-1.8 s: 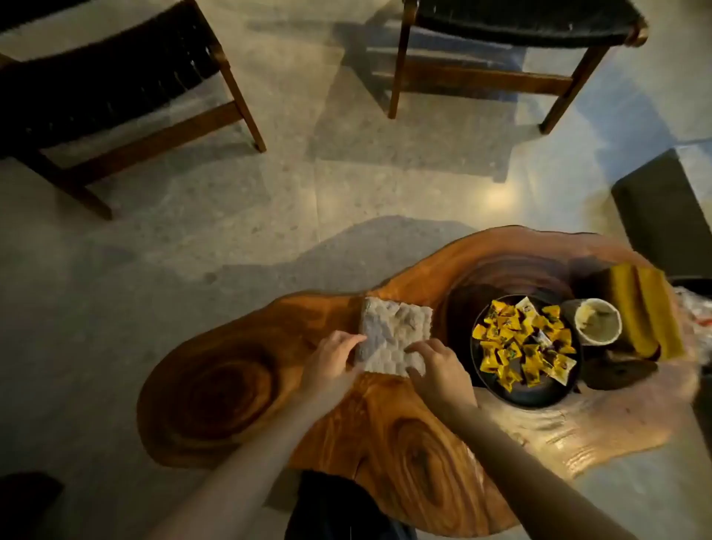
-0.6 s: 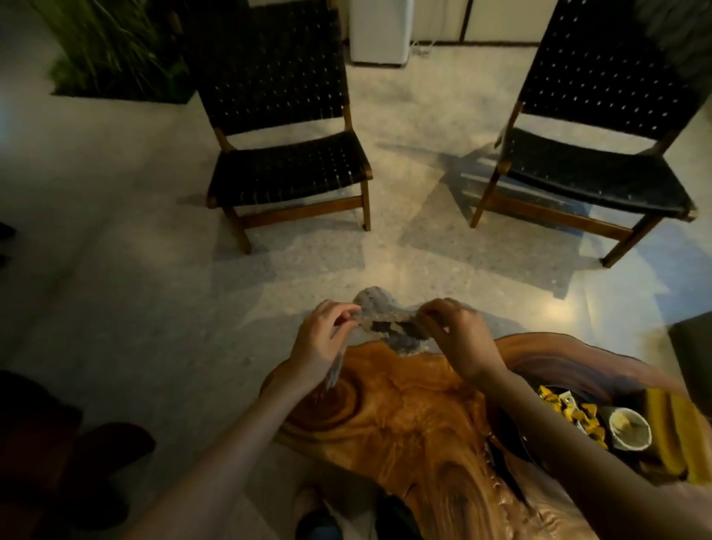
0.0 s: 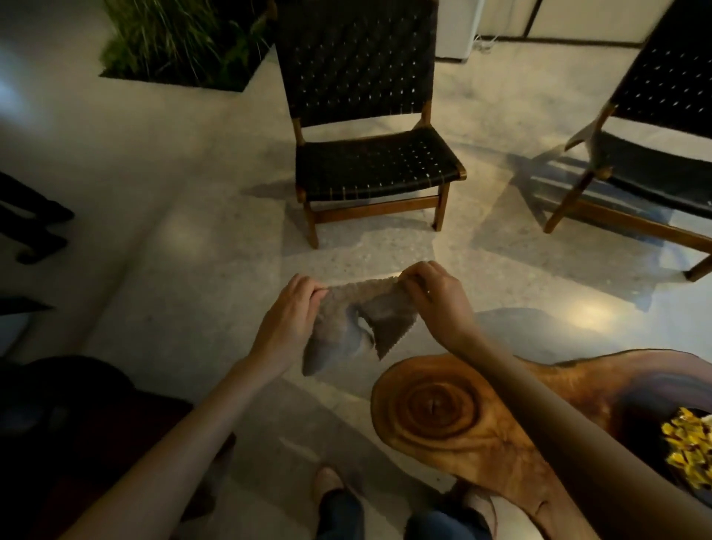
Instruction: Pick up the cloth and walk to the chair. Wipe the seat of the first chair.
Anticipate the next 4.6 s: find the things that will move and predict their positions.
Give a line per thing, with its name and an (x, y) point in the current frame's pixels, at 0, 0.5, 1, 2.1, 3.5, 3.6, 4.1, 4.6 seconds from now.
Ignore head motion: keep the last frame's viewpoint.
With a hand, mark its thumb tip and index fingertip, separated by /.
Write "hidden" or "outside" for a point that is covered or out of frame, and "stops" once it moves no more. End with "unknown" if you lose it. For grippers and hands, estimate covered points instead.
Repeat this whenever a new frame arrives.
light grey textured cloth: (356, 316) (320, 244) (329, 137) (322, 124) (335, 176) (334, 174) (311, 174) (313, 169)
left hand: (323, 289)/(327, 297) (282, 230)/(286, 227) (292, 138)/(299, 134) (292, 133)/(298, 132) (309, 162)/(302, 158) (310, 162)/(304, 156) (296, 163)/(296, 158) (289, 161)/(291, 154)
right hand: (407, 278)/(400, 276) (350, 195)/(344, 199) (360, 114)/(357, 117) (356, 132)/(354, 134) (356, 166)/(365, 170) (355, 159)/(363, 160) (309, 163)/(310, 158) (302, 167)/(303, 156)

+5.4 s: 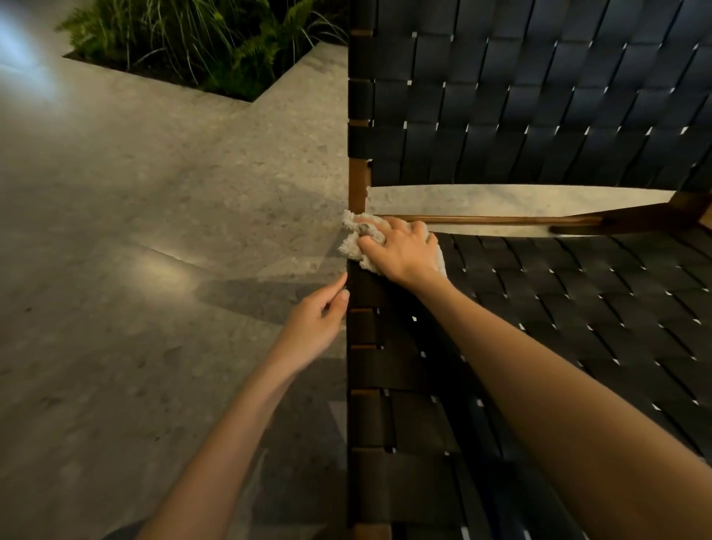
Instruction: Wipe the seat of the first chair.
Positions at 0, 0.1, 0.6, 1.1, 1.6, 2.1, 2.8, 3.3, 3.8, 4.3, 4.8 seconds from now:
light grey textured cloth: (384, 243) (385, 253) (411, 419) (491, 502) (431, 283) (449, 245) (515, 417) (599, 466) (506, 292) (511, 247) (561, 342)
left hand: (348, 290)/(347, 265) (345, 295)/(347, 269) (330, 337)/(343, 302) (386, 332)/(377, 298) (382, 284)/(376, 256) (407, 277)/(399, 249) (416, 312)/(409, 283) (461, 339)/(450, 303) (459, 296)/(444, 259) (475, 283)/(466, 249) (485, 296)/(472, 262)
right hand: (363, 236)/(373, 217) (365, 245)/(379, 224) (376, 434)/(360, 370) (455, 504)/(428, 413) (406, 275)/(405, 245) (430, 234)/(440, 219) (483, 410)/(467, 358) (560, 444)/(553, 384) (483, 284)/(483, 253) (495, 237)/(500, 221) (532, 334)/(528, 298)

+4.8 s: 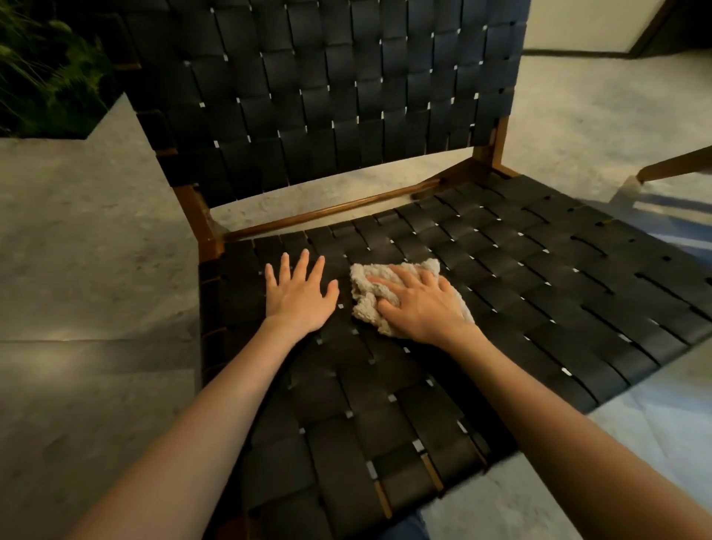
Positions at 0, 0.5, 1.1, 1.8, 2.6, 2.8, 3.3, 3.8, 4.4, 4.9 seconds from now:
light grey textured cloth: (400, 296) (499, 370) (443, 275) (418, 215) (549, 333) (595, 333) (522, 262) (461, 201) (503, 201) (631, 269)
left hand: (335, 278)/(320, 251) (387, 308)/(368, 280) (381, 275)/(368, 248) (382, 253)/(373, 226) (449, 301)/(430, 274) (457, 305)/(432, 276) (455, 275)/(438, 249) (439, 242)/(427, 215) (440, 243)/(433, 219) (504, 287)/(493, 263)
right hand: (376, 298)/(370, 268) (470, 364)/(464, 326) (415, 272)/(413, 245) (398, 211)/(401, 194) (520, 321)/(521, 292) (561, 318)/(568, 287) (491, 259)/(491, 232) (440, 199)/(438, 183) (484, 198)/(487, 182) (603, 262)/(610, 234)

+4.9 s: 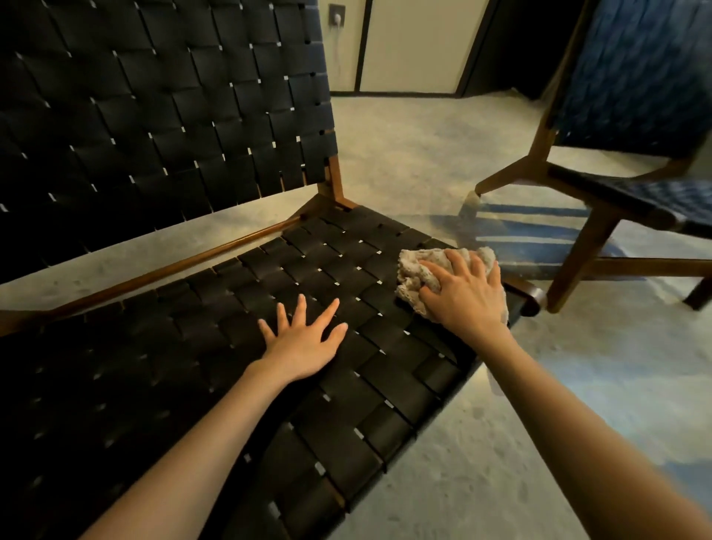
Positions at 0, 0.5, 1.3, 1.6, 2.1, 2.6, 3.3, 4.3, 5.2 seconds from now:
light grey textured cloth: (445, 284) (409, 347) (357, 333) (404, 280) (329, 298) (363, 238) (344, 229) (92, 337) (43, 351)
left hand: (343, 322)/(336, 298) (306, 361)/(302, 333) (284, 357)/(274, 330) (273, 341)/(263, 316) (261, 324)/(247, 297) (245, 302)/(229, 276) (236, 302)/(230, 275) (44, 401)/(17, 368) outside
right hand: (421, 282)/(425, 254) (383, 348)/(374, 320) (321, 343)/(321, 311) (374, 282)/(375, 256) (300, 305)/(295, 278) (338, 238)/(341, 219) (319, 228)/(325, 214) (45, 351)/(38, 317) outside

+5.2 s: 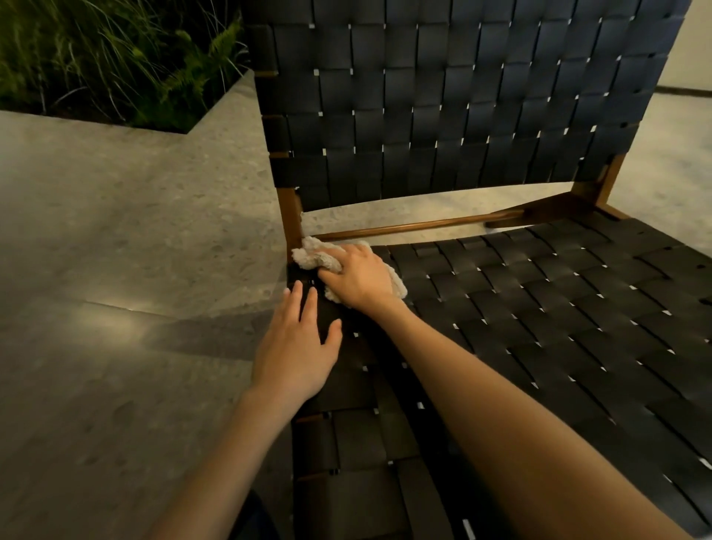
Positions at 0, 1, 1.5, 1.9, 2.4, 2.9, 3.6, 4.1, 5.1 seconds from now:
light grey textured cloth: (345, 268) (406, 314) (464, 332) (527, 348) (460, 390) (593, 412) (661, 453) (376, 525) (301, 269)
left hand: (337, 314)/(310, 277) (348, 342)/(330, 301) (367, 352)/(357, 315) (384, 370)/(366, 328) (387, 387)/(372, 344) (413, 419)/(394, 369) (392, 425)/(385, 381) (257, 466)/(267, 419) (308, 348)/(289, 308)
right hand: (321, 268)/(322, 243) (380, 314)/(383, 282) (425, 328)/(433, 298) (489, 352)/(495, 317) (420, 387)/(424, 348) (543, 398)/(551, 378) (626, 429)/(620, 406) (321, 510)/(320, 446) (285, 264)/(282, 259)

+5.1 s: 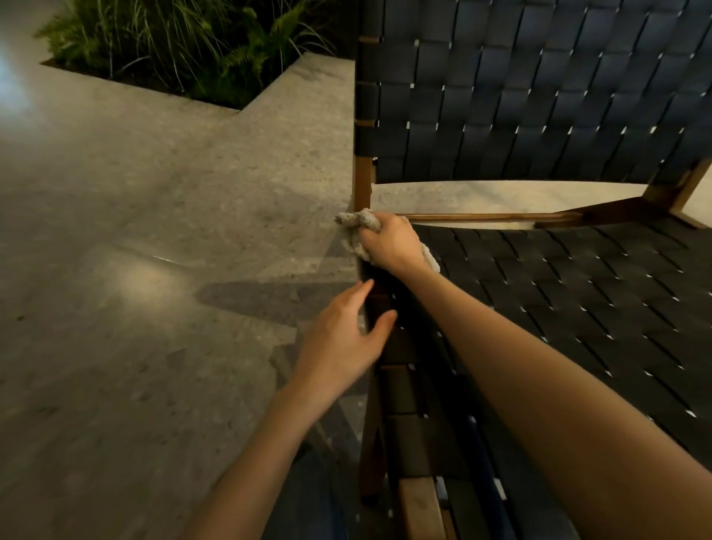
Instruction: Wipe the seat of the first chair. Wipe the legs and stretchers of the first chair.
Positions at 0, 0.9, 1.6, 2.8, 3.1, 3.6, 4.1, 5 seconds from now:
light grey textured cloth: (376, 237) (416, 374) outside outside outside outside outside outside
left hand: (392, 307)/(370, 269) (327, 349)/(333, 332) (457, 472)/(458, 412) outside outside outside outside outside
right hand: (363, 230)/(357, 226) (389, 361)/(374, 359) outside/(457, 539) outside outside outside outside outside/(414, 539)

